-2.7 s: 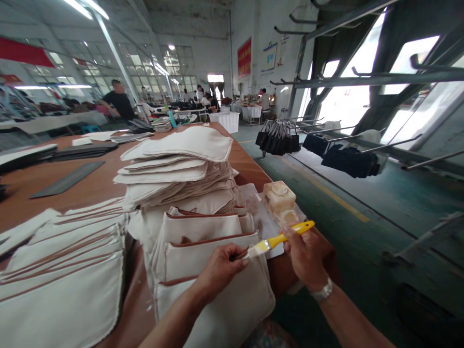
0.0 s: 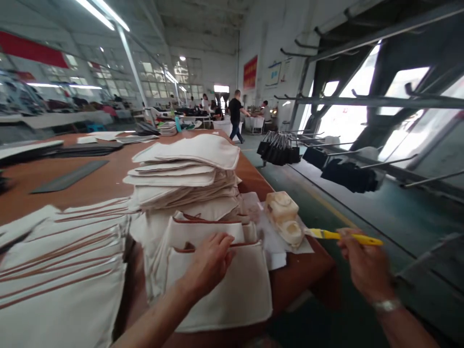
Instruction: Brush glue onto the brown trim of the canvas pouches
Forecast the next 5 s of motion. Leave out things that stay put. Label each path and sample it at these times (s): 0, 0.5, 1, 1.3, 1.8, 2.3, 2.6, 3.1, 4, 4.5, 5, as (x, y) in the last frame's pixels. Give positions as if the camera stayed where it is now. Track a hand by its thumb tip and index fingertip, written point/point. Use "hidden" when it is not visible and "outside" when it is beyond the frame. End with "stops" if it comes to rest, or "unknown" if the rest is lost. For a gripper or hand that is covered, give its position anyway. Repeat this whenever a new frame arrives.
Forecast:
yellow glue brush: (341, 237) (308, 226) (313, 237) (321, 250) (305, 254) (300, 256) (307, 258) (376, 247) (291, 258) (283, 248) (290, 249)
canvas pouch with brown trim: (221, 288) (217, 284) (216, 295) (215, 305) (224, 316) (216, 304) (216, 303) (317, 335) (195, 302) (207, 325) (212, 332)
left hand: (230, 252)/(234, 244) (252, 249)/(249, 248) (249, 254)/(250, 258) (247, 265)/(246, 269) (251, 272)/(249, 277) (257, 293)/(259, 294) (256, 295)/(256, 296) (292, 225)/(281, 247) (234, 260)/(233, 260) (240, 267)/(242, 273) (245, 282)/(244, 287)
right hand: (343, 232)/(338, 233) (302, 224)/(300, 227) (314, 240)/(309, 239) (324, 245)/(319, 246) (306, 246)/(301, 252) (306, 246)/(301, 254) (312, 248)/(308, 256) (395, 246)/(402, 257) (298, 248)/(296, 256) (286, 240)/(282, 248) (293, 240)/(290, 248)

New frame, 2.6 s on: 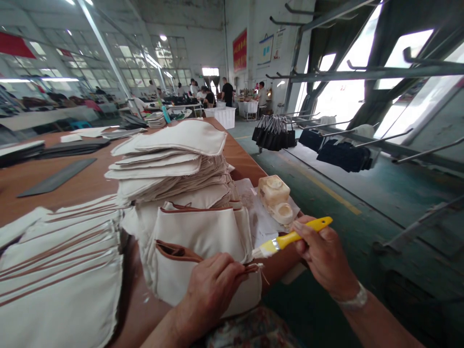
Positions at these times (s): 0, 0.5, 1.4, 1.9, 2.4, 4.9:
yellow glue brush: (291, 237) (358, 221) (278, 238) (271, 229) (277, 230) hidden
canvas pouch with brown trim: (203, 284) (281, 282) (182, 289) (195, 304) (197, 310) outside
row of overlapping canvas pouches: (71, 232) (71, 232) (71, 232) (71, 232) (71, 232) (48, 251)
left hand: (243, 274)/(243, 275) (255, 205)/(253, 229) (226, 244)/(226, 244) (230, 250)/(234, 256) (234, 263)/(234, 268) outside/(60, 309)
right hand: (296, 227)/(293, 235) (375, 218)/(382, 228) (285, 228)/(284, 236) (272, 221)/(270, 229) (279, 221)/(277, 229) unknown

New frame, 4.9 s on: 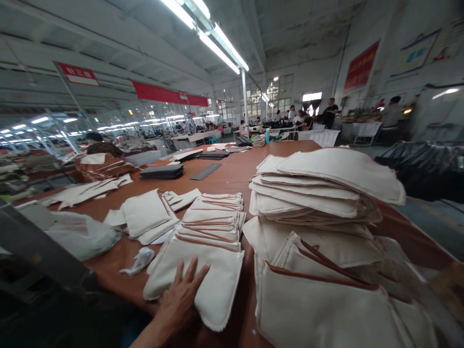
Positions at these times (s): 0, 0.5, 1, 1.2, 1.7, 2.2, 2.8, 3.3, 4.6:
canvas pouch with brown trim: (197, 278) (211, 223) (227, 222) stops
canvas pouch with brown trim: (326, 312) (326, 312) (326, 312) (336, 321) (321, 313) (321, 265) (351, 343) outside outside
row of overlapping canvas pouches: (212, 220) (218, 195) (227, 191) stops
left hand: (183, 306)/(207, 266) (215, 238)/(223, 219) (248, 227)/(251, 214) (336, 282)/(332, 273) (387, 298)/(378, 296) (377, 297)/(380, 299) outside outside outside

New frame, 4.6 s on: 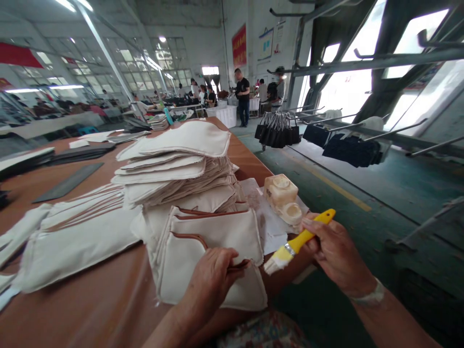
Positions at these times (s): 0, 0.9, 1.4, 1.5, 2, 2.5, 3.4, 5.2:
yellow glue brush: (300, 241) (378, 236) (295, 251) (287, 252) (272, 251) (259, 247) (275, 234) (325, 227)
canvas pouch with brown trim: (210, 276) (174, 319) outside outside (167, 346) (195, 336) (213, 340) (72, 252)
right hand: (304, 220)/(305, 232) (380, 233)/(395, 240) (299, 237)/(303, 245) (290, 239)/(296, 250) (277, 240)/(281, 249) (263, 231)/(263, 240) (275, 222)/(271, 230) (336, 214)/(334, 227)

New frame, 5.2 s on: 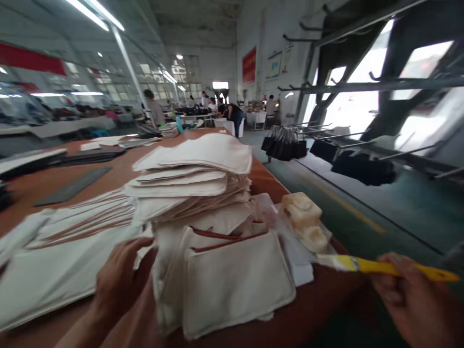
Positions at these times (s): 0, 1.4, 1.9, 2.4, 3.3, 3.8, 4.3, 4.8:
yellow glue brush: (381, 268) (383, 253) (365, 259) (393, 272) outside (449, 298) (369, 292) (333, 285)
canvas pouch with brown trim: (238, 283) (253, 293) (264, 326) (233, 344) (309, 318) outside outside outside
left hand: (156, 248)/(155, 240) (279, 253)/(280, 253) (285, 276)/(284, 277) (298, 314)/(301, 312) (344, 290)/(321, 279) (227, 257)/(224, 266) (281, 290)/(277, 287) (288, 306)/(285, 303)
right hand: (399, 255)/(393, 269) (384, 252)/(371, 249) (370, 254)/(355, 256) (402, 260)/(383, 263) outside (461, 283)/(460, 298) (382, 279)/(373, 285) (335, 268)/(333, 277)

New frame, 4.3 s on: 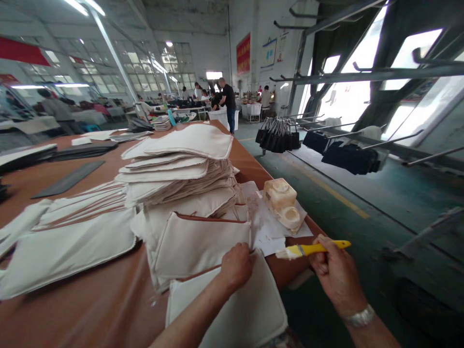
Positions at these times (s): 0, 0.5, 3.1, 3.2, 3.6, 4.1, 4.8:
yellow glue brush: (312, 248) (287, 246) (322, 235) (325, 222) (301, 211) (312, 226) (280, 232)
canvas pouch with brown trim: (231, 307) (233, 307) (68, 259) stops
canvas pouch with brown trim: (204, 246) (204, 246) (202, 251) (202, 249) (207, 253) (208, 264) (214, 285)
left hand: (252, 257)/(250, 256) (254, 266)/(253, 265) (218, 233)/(220, 229) (231, 229)/(232, 226) (234, 228)/(232, 231) (230, 234)/(228, 241) (234, 252)/(238, 253)
right hand: (320, 238)/(317, 244) (288, 232)/(289, 241) (326, 227)/(322, 234) (326, 216)/(322, 219) (297, 207)/(296, 211) (307, 227)/(302, 224) (288, 222)/(284, 227)

